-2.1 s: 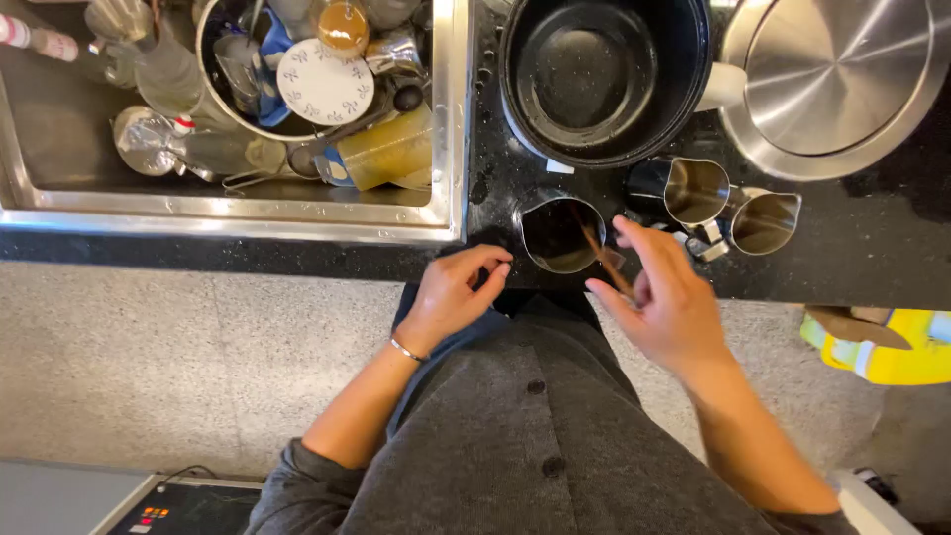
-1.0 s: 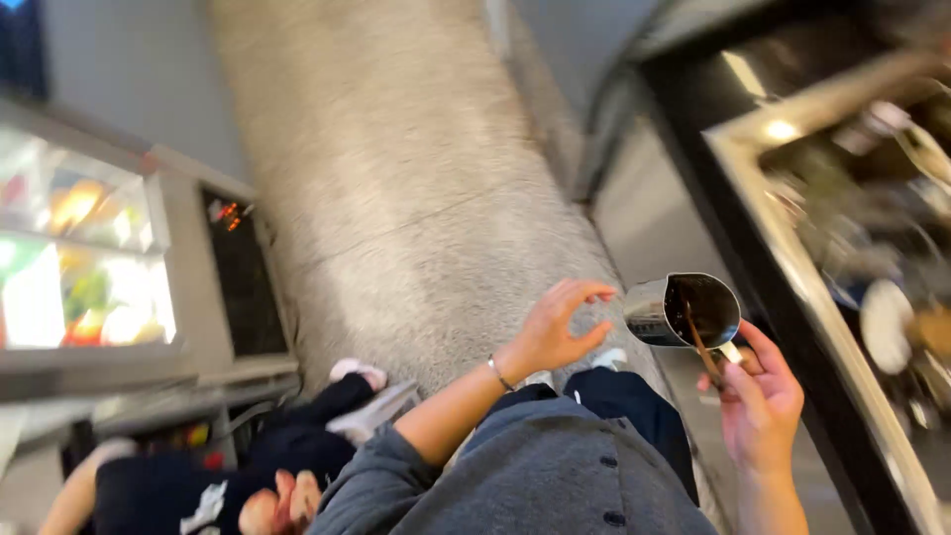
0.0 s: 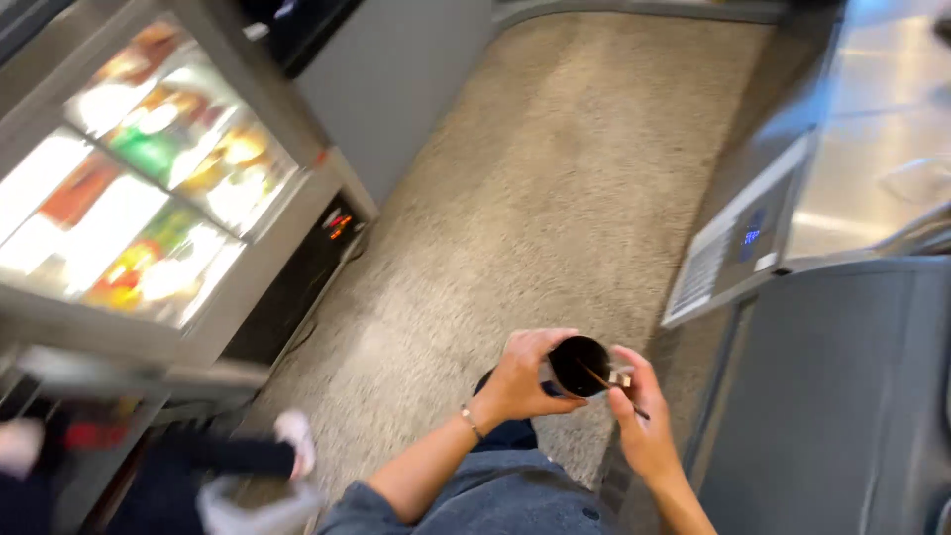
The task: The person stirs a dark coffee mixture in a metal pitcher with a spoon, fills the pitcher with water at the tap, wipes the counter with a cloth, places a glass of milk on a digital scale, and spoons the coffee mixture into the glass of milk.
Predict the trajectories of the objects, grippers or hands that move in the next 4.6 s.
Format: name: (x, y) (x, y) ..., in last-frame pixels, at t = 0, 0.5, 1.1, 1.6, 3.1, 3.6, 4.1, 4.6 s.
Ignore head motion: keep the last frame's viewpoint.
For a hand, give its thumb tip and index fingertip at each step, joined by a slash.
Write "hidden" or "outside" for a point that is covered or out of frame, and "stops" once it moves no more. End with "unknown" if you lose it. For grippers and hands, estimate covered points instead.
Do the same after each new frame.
steel pitcher of dark coffee mixture: (576, 369) (703, 153) (867, 18) outside outside outside outside outside
long wooden spoon: (612, 389) (734, 182) (899, 42) outside outside outside outside outside
left hand: (580, 404)/(572, 333) (693, 176)/(725, 117) (863, 30)/outside outside outside outside outside outside
right hand: (608, 390)/(616, 352) (728, 169)/(735, 169) (899, 23)/(882, 42) outside outside outside outside outside

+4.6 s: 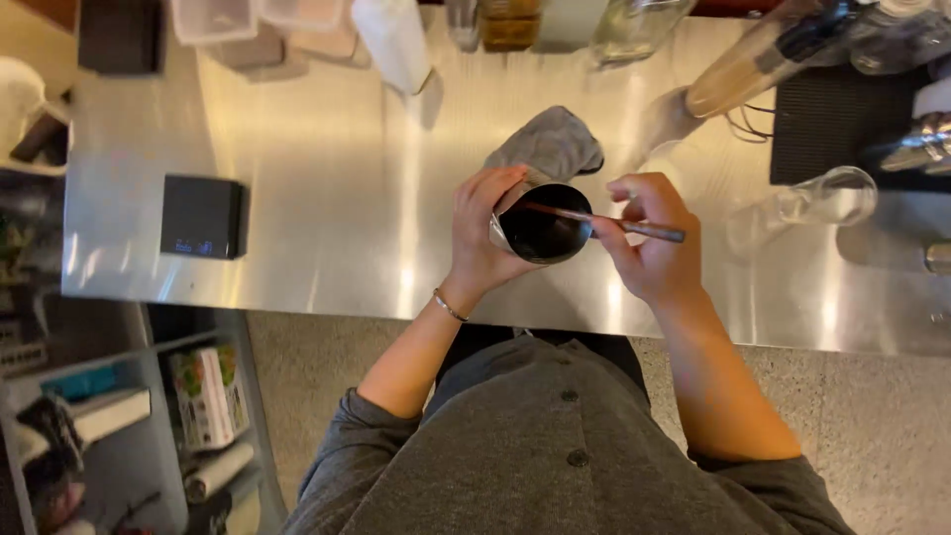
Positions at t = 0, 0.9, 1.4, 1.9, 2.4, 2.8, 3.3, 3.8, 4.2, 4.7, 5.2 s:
steel pitcher of dark coffee mixture: (544, 223) (441, 485) outside outside outside outside outside outside outside outside outside
long wooden spoon: (602, 221) (465, 521) outside outside outside outside outside outside outside outside outside
left hand: (558, 241)/(518, 174) (473, 492)/(399, 487) outside outside outside outside outside outside outside outside outside
right hand: (596, 214)/(613, 201) (480, 532)/(477, 523) outside outside outside outside outside outside outside outside outside

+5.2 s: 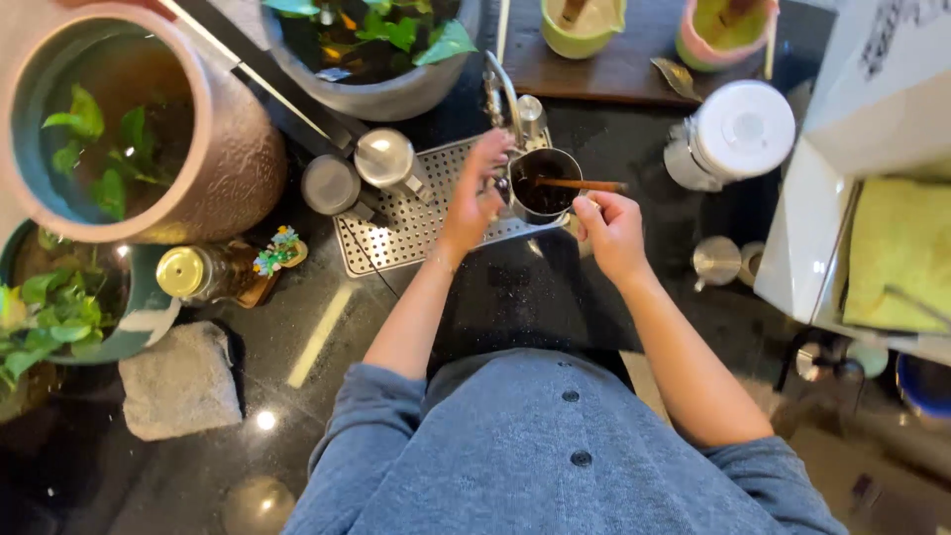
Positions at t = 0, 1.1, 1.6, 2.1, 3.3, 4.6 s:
steel pitcher of dark coffee mixture: (544, 186) outside outside outside outside outside
long wooden spoon: (580, 184) outside outside outside hidden outside
left hand: (483, 172)/(491, 122) outside outside outside outside outside
right hand: (579, 197)/(579, 218) outside outside outside outside outside

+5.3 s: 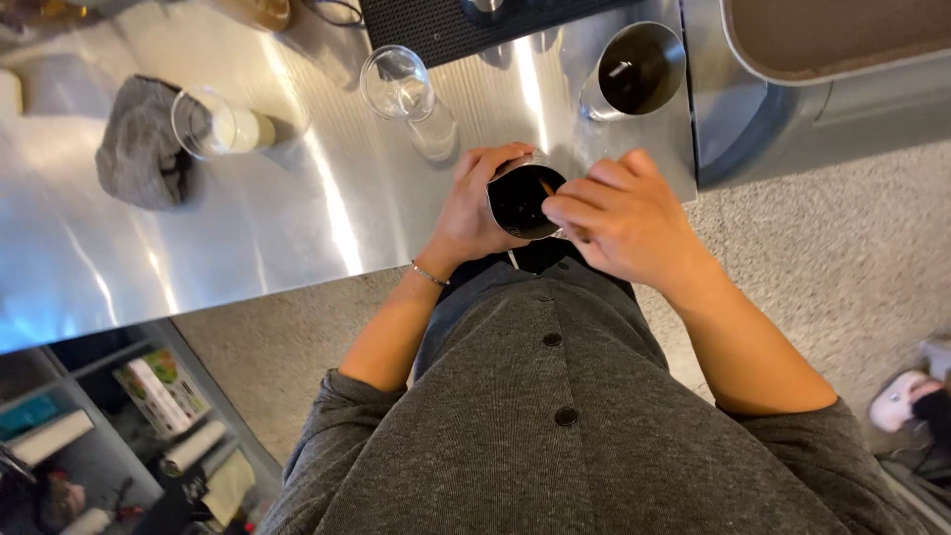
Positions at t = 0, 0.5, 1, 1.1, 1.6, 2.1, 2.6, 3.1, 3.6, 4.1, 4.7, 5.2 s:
steel pitcher of dark coffee mixture: (526, 199) (534, 177) (528, 176) (526, 177) (490, 177) (475, 178) (469, 186) (486, 157) (513, 173) (513, 173) hidden hidden
long wooden spoon: (553, 195) (592, 187) (598, 166) (598, 164) (578, 174) (561, 182) (563, 178) (564, 417) (848, 478) outside outside outside
left hand: (542, 230)/(525, 152) (550, 211)/(520, 132) (531, 218)/(514, 136) (529, 219)/(513, 138) (504, 218)/(487, 140) (491, 220)/(470, 144) (484, 223)/(472, 146) (506, 191)/(492, 124) (510, 221)/(461, 158) (737, 328)/(734, 334) outside outside
right hand: (552, 221)/(546, 214) (586, 193)/(586, 186) (643, 131)/(623, 150) (653, 125)/(629, 147) (647, 129)/(620, 153) (636, 153)/(601, 170) (642, 152)/(607, 166) (808, 342)/(710, 345) outside outside outside outside

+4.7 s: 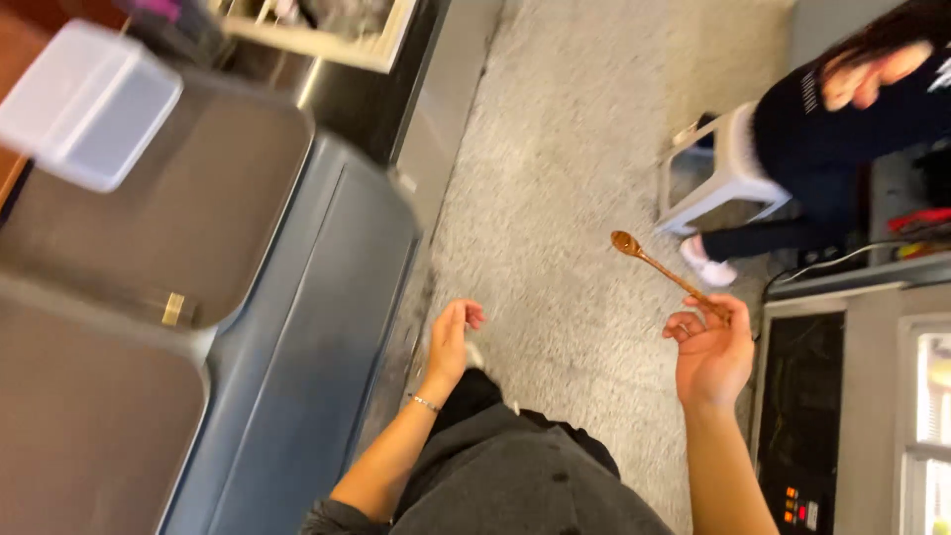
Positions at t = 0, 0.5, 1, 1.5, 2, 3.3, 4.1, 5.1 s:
long wooden spoon: (669, 273) (688, 82) outside outside outside hidden hidden hidden
left hand: (460, 305)/(480, 311) (527, 99)/(534, 108) (439, 2)/(452, 15) outside outside outside outside outside
right hand: (739, 311)/(712, 300) (743, 98)/(728, 101) outside outside outside outside outside outside

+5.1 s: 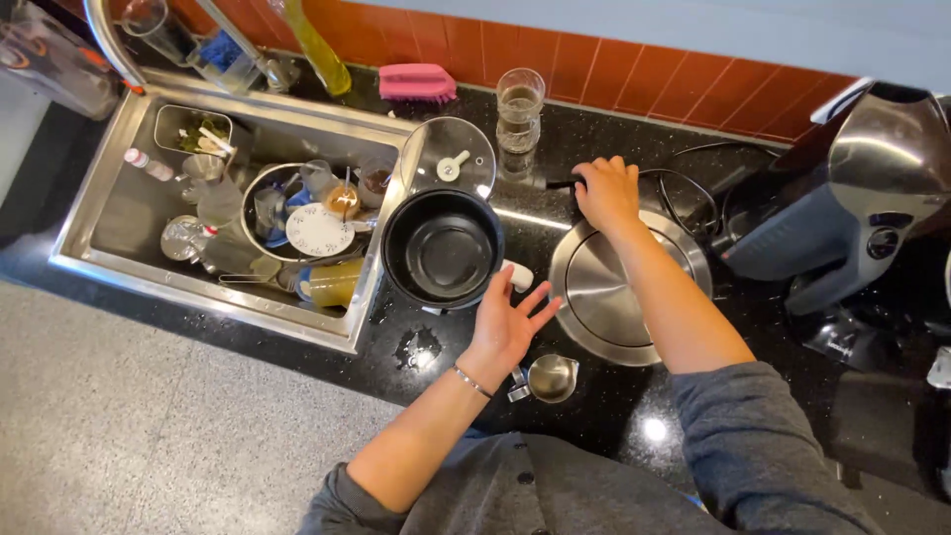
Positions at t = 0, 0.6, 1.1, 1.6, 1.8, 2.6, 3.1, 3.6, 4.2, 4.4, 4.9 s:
white electric pot with black interior: (443, 250) (499, 220) (590, 148) (601, 134) (599, 133) (613, 156) (613, 156) (613, 156) (613, 156) (613, 156) hidden
black power cord with plug: (654, 172) (709, 172) (694, 167) (696, 162) (690, 164) (674, 183) hidden hidden hidden hidden hidden
left hand: (509, 268)/(522, 265) (553, 277)/(558, 277) (594, 205)/(595, 224) (591, 182)/(581, 205) (587, 193)/(573, 201) (439, 310)/(452, 302) (263, 367)/(281, 361) (94, 446)/(114, 436) (164, 359)/(179, 352) (119, 369)/(137, 361) outside
right hand: (578, 188)/(579, 172) (657, 176)/(660, 163) (678, 192)/(682, 184) (676, 194)/(674, 197) (655, 200)/(659, 197) (657, 271)/(652, 265) (303, 394)/(306, 390) (118, 443)/(121, 437) (231, 322)/(233, 325) (189, 305)/(192, 309) outside

